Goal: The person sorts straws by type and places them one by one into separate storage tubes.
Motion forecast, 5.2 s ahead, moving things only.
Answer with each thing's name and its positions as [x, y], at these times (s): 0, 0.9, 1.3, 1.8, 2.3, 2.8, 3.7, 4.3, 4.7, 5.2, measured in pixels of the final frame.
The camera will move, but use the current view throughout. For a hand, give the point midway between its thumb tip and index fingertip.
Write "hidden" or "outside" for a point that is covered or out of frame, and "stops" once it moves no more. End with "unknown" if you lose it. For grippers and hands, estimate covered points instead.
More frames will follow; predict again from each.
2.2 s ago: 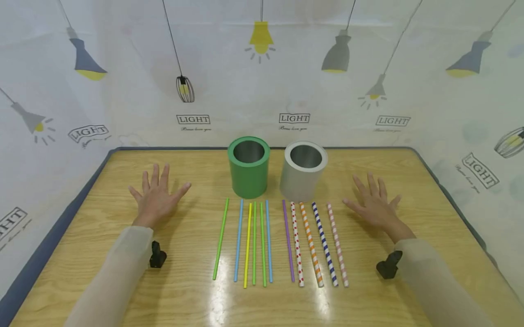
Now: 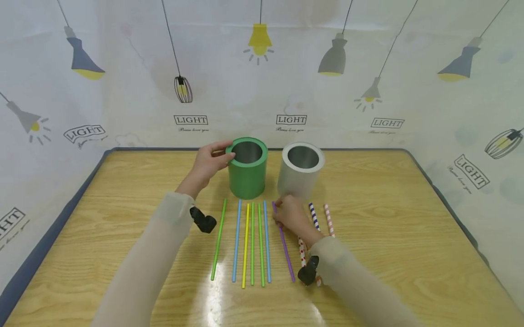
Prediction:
purple plastic straw: [283, 241] [286, 238] [285, 228] [281, 204] [276, 165] [255, 117] [243, 152] stops
right hand: [276, 208] [273, 208] [274, 199] [274, 173] [269, 139] [250, 93] [239, 130] [239, 143] [240, 142] [248, 139]

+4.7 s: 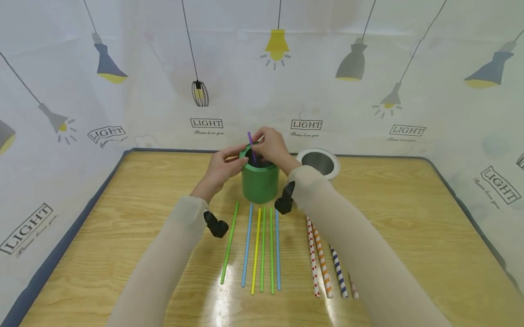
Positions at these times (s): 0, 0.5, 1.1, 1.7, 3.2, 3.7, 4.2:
blue plastic straw: [278, 247] [278, 247] [278, 247] [278, 247] [282, 248] [285, 250] [286, 240]
right hand: [253, 146] [262, 144] [277, 177] [279, 203] [277, 212] [278, 214] [275, 207]

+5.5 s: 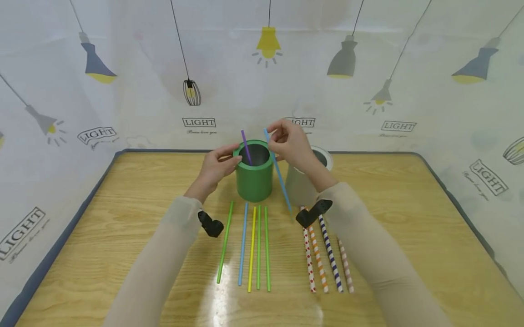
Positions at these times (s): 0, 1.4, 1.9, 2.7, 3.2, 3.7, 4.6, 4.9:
blue plastic straw: [278, 172] [257, 136] [254, 157] stops
right hand: [271, 140] [255, 107] [252, 133] [248, 139] [251, 139] [254, 155] [266, 203] [268, 211]

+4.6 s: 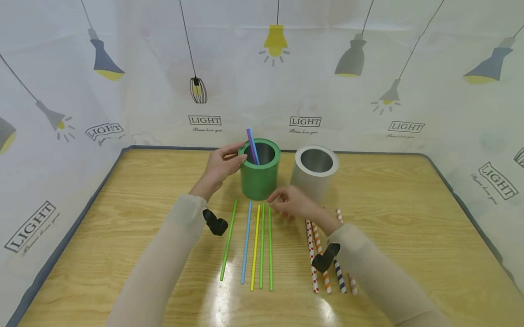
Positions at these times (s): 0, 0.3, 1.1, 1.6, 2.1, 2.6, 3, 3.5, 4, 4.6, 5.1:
green plastic straw: [271, 247] [271, 247] [269, 247] [272, 246] [281, 244] [285, 242] [280, 233] [278, 208] [274, 168] [260, 120] [260, 137]
right hand: [271, 202] [273, 210] [269, 215] [270, 215] [270, 216] [273, 214] [273, 201] [271, 174] [269, 134] [259, 91] [259, 111]

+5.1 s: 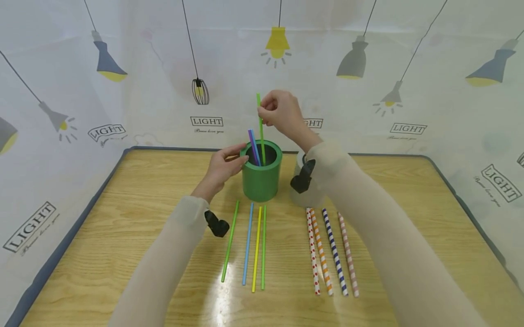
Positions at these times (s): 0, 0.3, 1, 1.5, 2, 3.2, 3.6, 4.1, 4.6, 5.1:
green plastic straw: [262, 138] [263, 153] stops
right hand: [261, 112] [261, 129] [260, 143] [261, 141] [259, 142] [273, 185] [274, 201] [268, 213] stops

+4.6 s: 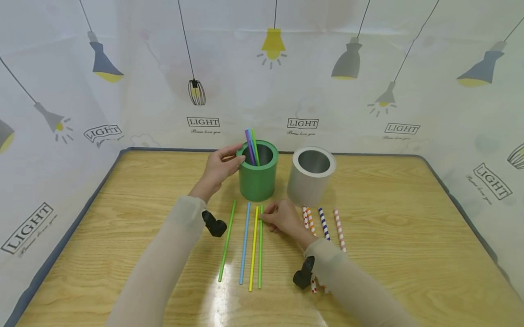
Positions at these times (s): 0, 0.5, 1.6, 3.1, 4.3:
green plastic straw: [261, 246] [261, 246] [278, 241] [275, 169] [264, 137]
right hand: [262, 214] [263, 214] [266, 212] [273, 137] [263, 111]

